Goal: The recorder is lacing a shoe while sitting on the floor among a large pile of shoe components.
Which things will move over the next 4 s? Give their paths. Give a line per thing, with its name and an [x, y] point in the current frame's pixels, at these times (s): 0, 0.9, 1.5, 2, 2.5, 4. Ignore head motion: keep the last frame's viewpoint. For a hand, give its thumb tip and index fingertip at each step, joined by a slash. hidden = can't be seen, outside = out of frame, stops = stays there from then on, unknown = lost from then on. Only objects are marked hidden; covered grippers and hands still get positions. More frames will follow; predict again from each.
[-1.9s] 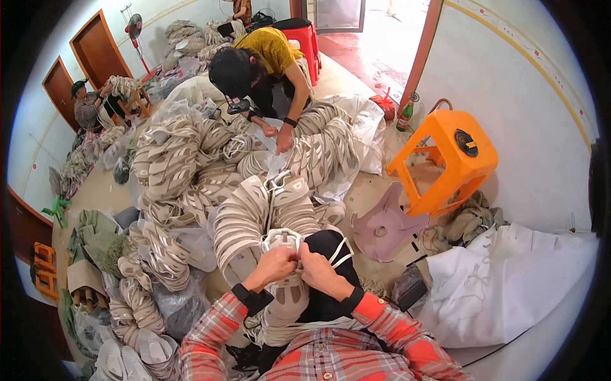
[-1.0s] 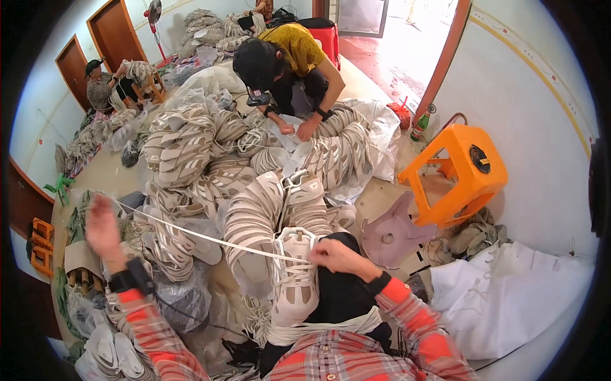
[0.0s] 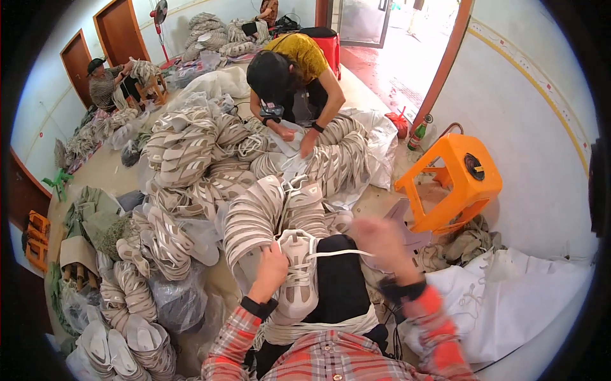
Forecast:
flat white shoelace: [317, 255] [298, 259] [290, 256] [286, 270] [305, 256] [283, 261]
left hand: [285, 253]/[280, 246] [296, 250]/[289, 239] [284, 249]/[283, 238] [293, 263]/[294, 273] [286, 265]/[287, 273] [271, 261]/[272, 262]
right hand: [360, 231]/[357, 223] [310, 263]/[305, 257] [297, 261]/[296, 254] [233, 352]/[230, 347] [330, 239]/[324, 222] [294, 276]/[290, 271]

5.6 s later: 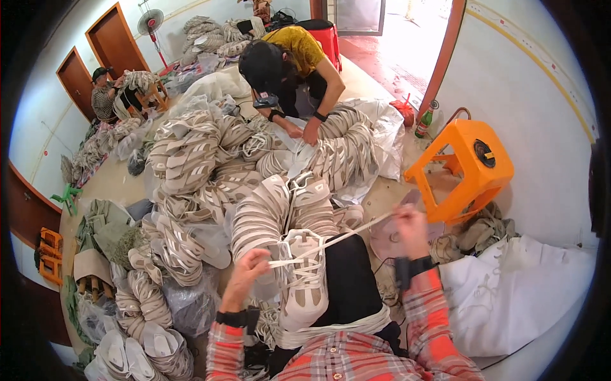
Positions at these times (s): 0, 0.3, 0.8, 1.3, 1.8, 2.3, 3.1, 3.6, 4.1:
flat white shoelace: [306, 256] [321, 253] [323, 246] [319, 238] [312, 254] [318, 262] [269, 244] [301, 258] [299, 260]
left hand: [267, 264]/[269, 255] [300, 253]/[303, 245] [318, 251]/[317, 249] [319, 253]/[318, 248] [292, 249]/[289, 249] [279, 242]/[281, 246] [231, 212]/[234, 208] [287, 251]/[284, 250] [290, 252]/[289, 256]
right hand: [401, 213]/[399, 216] [440, 216]/[440, 212] [335, 258]/[333, 253] [334, 254]/[332, 246] [338, 255]/[338, 253] [355, 276]/[359, 271] [280, 257]/[282, 254] [317, 248]/[314, 243] [302, 249]/[299, 246]

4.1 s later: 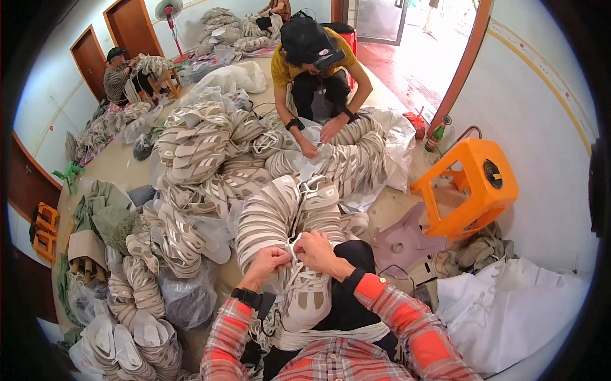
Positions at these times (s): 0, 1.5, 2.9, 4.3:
flat white shoelace: [297, 265] [310, 253] [303, 259] [303, 253]
left hand: [289, 256]/[288, 260] [282, 260]/[282, 256] [319, 287]/[289, 265] [298, 274]/[295, 263]
right hand: [301, 253]/[298, 251] [365, 210]/[364, 213] [317, 260]/[311, 244] [315, 270]/[314, 260]

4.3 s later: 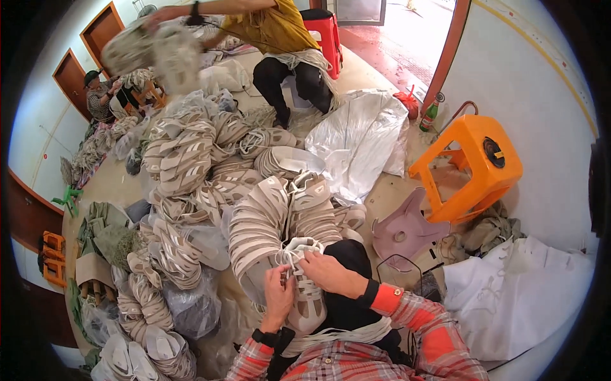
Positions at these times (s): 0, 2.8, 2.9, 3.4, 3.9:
flat white shoelace: hidden [200, 341] [225, 336] [294, 289] [295, 286]
left hand: [292, 279]/[288, 268] [142, 293]/[145, 290] [185, 269]/[187, 262] [290, 286]/[288, 285] [291, 286]/[287, 290]
right hand: [310, 274]/[308, 264] outside/[268, 375] [276, 369]/[272, 362] [307, 297]/[303, 288] [307, 292]/[307, 292]

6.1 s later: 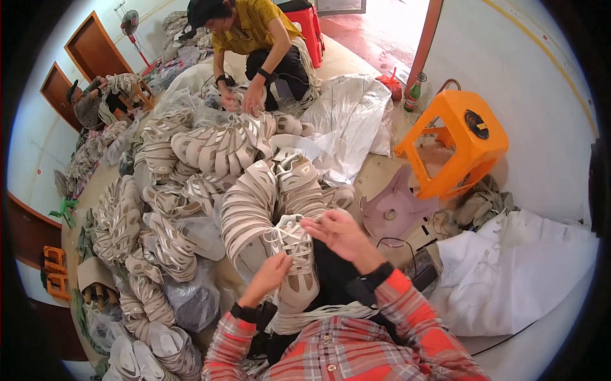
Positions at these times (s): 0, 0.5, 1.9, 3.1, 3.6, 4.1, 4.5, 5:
flat white shoelace: [294, 245] [391, 242] [334, 235] [300, 264] [232, 250] [187, 251] [272, 261] [286, 256]
left hand: [291, 260]/[286, 263] [275, 265]/[278, 264] [298, 255]/[302, 247] [277, 258]/[277, 261] [151, 250]/[153, 251] [68, 249]/[70, 256] [253, 251]/[256, 251] [284, 250]/[281, 250]
right hand: [325, 217]/[319, 217] [518, 194]/[516, 197] [315, 259]/[317, 255] [316, 265]/[321, 260] [319, 247]/[321, 243] [284, 254]/[286, 256] [285, 264]/[285, 260] [292, 260]/[285, 251]

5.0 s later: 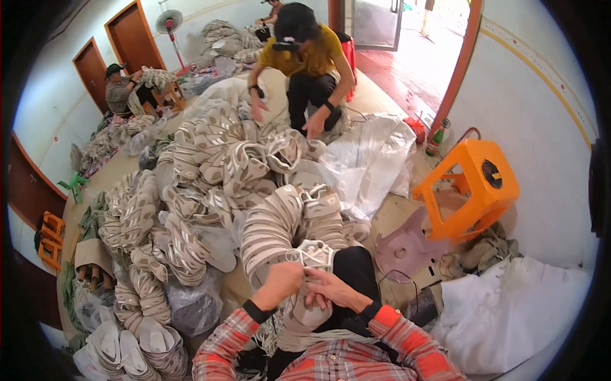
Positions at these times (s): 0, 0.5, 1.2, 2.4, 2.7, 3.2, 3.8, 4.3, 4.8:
flat white shoelace: [305, 278] [303, 275] [294, 273] [457, 262] [224, 310] [241, 285] [315, 276] stops
left hand: [302, 273]/[299, 272] [302, 274]/[297, 279] [245, 271]/[251, 258] [382, 289]/[391, 283] [85, 260]/[95, 245] [157, 267]/[157, 256] [308, 273]/[306, 270] stops
right hand: [311, 283]/[304, 273] [311, 275]/[306, 273] [370, 236]/[367, 237] [548, 218]/[544, 209] [456, 216]/[447, 211] [397, 253]/[391, 254] [343, 288]/[339, 290] stops

